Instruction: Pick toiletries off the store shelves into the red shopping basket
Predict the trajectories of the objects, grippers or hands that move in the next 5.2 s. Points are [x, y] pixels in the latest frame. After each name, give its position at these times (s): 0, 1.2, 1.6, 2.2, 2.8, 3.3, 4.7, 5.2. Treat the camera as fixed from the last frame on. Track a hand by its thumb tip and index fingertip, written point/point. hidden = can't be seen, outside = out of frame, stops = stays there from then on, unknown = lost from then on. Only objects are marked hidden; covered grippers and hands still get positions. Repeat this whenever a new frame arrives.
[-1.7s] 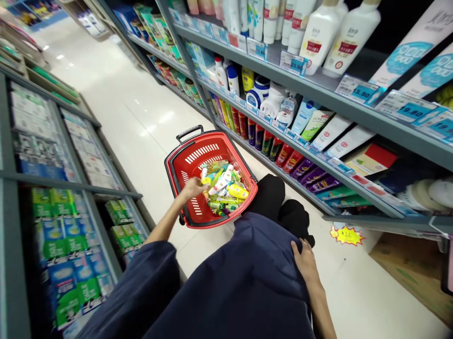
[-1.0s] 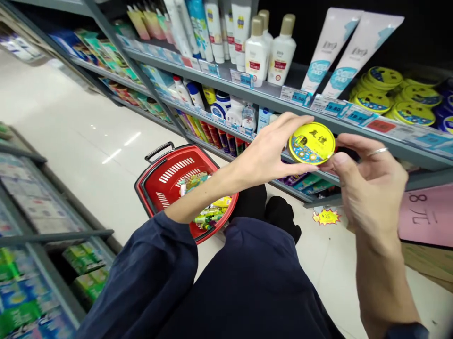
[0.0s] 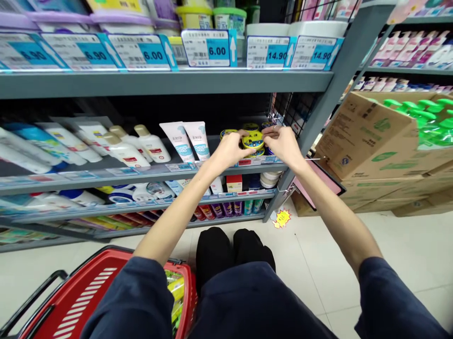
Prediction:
left hand: [254, 150]/[249, 135] [204, 203]/[204, 196] outside outside [154, 333]/[151, 319] outside unknown
right hand: [265, 138]/[259, 133] [294, 185]/[287, 178] [256, 275]/[252, 273] [184, 283]/[182, 261] [170, 287]/[164, 261] [170, 289]/[163, 263] unknown

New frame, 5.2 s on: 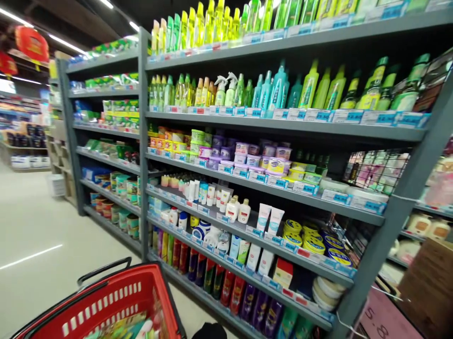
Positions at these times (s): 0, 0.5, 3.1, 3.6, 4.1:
yellow spray bottle: hidden [127, 337] outside [137, 46] [184, 34]

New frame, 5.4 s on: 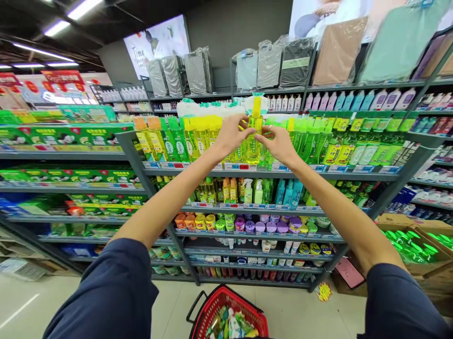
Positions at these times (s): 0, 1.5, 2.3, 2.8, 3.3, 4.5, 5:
left hand: [254, 131]/[252, 122] [248, 143]/[248, 131] unknown
right hand: [250, 135]/[255, 134] [247, 143]/[255, 141] [243, 251]/[242, 253] outside [234, 266]/[233, 267] [255, 163]/[255, 166] [257, 183]/[258, 177]

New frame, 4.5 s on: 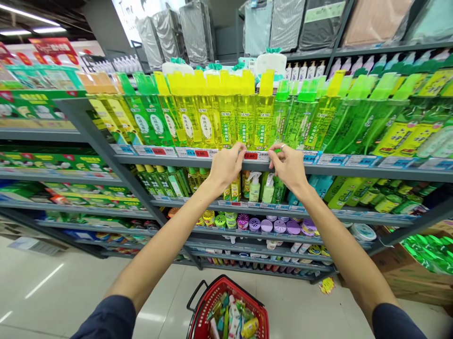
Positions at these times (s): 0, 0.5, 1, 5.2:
left hand: [244, 150]/[244, 151] [236, 182]/[237, 179] outside [223, 254]/[237, 236]
right hand: [268, 151]/[268, 155] [269, 182]/[271, 172] outside unknown

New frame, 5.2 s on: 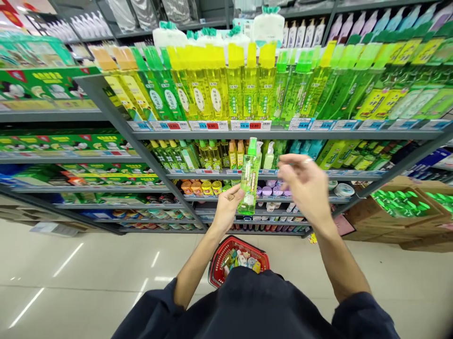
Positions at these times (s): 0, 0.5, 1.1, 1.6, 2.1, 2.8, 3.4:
green spray bottle: [249, 179] [285, 134] [297, 81] [294, 85] [285, 91] [283, 91] [284, 87]
left hand: [246, 187]/[251, 182] [283, 131]/[278, 116] [304, 61]/[301, 38] [295, 71]/[296, 56] [286, 82]/[288, 76] [279, 84]/[281, 74] [292, 117]/[291, 115]

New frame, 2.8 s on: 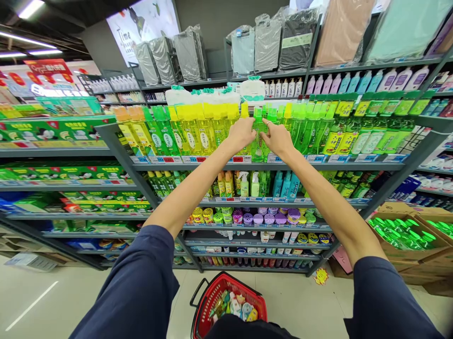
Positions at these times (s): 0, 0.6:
left hand: [253, 131]/[255, 124] [266, 155]/[267, 152]
right hand: [263, 133]/[262, 120] [289, 151]/[288, 150]

